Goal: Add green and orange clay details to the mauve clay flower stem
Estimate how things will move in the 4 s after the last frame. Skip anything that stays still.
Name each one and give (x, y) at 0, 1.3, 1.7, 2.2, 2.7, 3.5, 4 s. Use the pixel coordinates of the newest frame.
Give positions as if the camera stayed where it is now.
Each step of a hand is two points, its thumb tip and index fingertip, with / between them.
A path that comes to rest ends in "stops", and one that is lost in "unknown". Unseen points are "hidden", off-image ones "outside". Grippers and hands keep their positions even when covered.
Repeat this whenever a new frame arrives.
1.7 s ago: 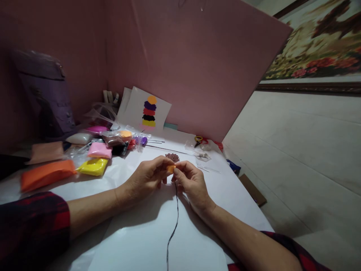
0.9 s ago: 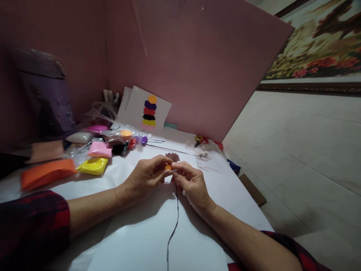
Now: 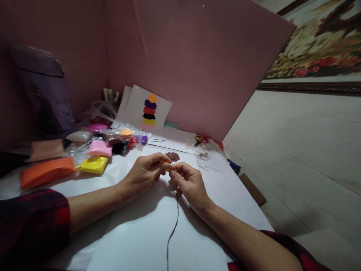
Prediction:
right hand: (169, 170)/(167, 171) (172, 166)/(172, 173) (175, 164)/(173, 173) (173, 166)/(172, 172) (172, 166)/(172, 169) (171, 167)/(174, 172) (173, 165)/(174, 167)

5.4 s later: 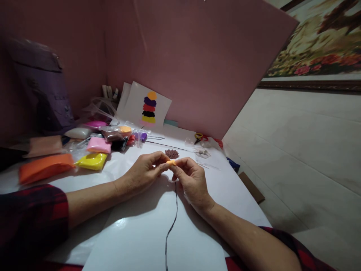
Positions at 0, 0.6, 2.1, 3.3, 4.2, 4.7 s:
left hand: (173, 163)/(170, 168) (171, 163)/(167, 171) (171, 163)/(169, 170) (164, 164)/(175, 165) (170, 166)/(170, 165) (171, 165)/(170, 167)

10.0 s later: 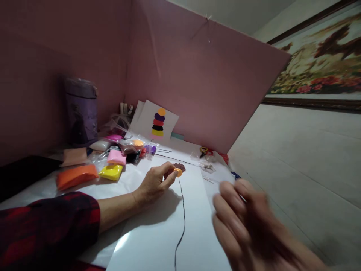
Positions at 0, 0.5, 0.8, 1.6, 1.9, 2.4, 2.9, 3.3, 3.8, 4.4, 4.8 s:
small orange clay piece: (178, 172) (178, 172) (178, 173) (178, 175) (179, 177) stops
left hand: (177, 172)/(176, 177) (177, 172)/(175, 178) (177, 171)/(175, 177) (177, 174)/(176, 180) (177, 171)/(177, 182) (180, 178)/(180, 181) (179, 180)/(179, 182) (178, 180)/(178, 184) (180, 179)/(179, 183) (179, 179)/(179, 184) (181, 180)/(181, 181)

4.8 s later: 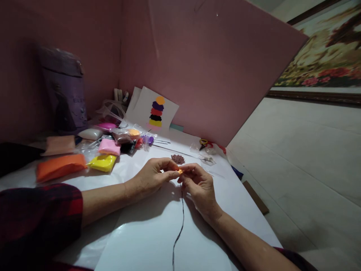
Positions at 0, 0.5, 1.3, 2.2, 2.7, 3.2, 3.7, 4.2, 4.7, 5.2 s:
small orange clay piece: (180, 172) (178, 170) (173, 161) (175, 167) (173, 166) (178, 170) (178, 169) (178, 170) (176, 170) (181, 170)
left hand: (180, 172)/(181, 173) (179, 168)/(175, 173) (175, 162)/(175, 162) (174, 164)/(176, 166) (179, 170)/(180, 164) (178, 170)/(178, 173) (177, 171)/(178, 174) (179, 172)/(179, 172) (178, 170)/(176, 175) (179, 167)/(180, 172)
right hand: (179, 173)/(181, 171) (182, 171)/(179, 166) (197, 163)/(196, 159) (180, 172)/(175, 170) (180, 173)/(174, 171) (182, 170)/(181, 171) (179, 172)/(178, 170) (181, 171)/(179, 171) (175, 178)/(176, 172) (180, 171)/(180, 171)

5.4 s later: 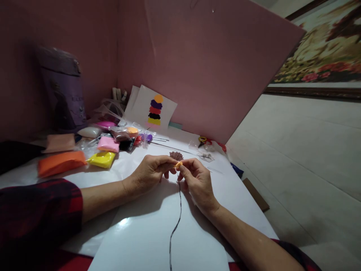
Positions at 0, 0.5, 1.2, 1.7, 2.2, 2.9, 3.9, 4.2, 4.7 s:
left hand: (174, 164)/(179, 167) (176, 166)/(177, 168) (175, 167)/(170, 175) (178, 161)/(173, 174) (178, 168)/(176, 172) (176, 165)/(172, 173) (176, 168)/(177, 168) (176, 166)/(173, 172) (174, 166)/(170, 175)
right hand: (178, 164)/(179, 166) (177, 168)/(176, 166) (174, 172)/(173, 166) (175, 169)/(176, 168) (180, 166)/(178, 165) (178, 166)/(177, 164) stops

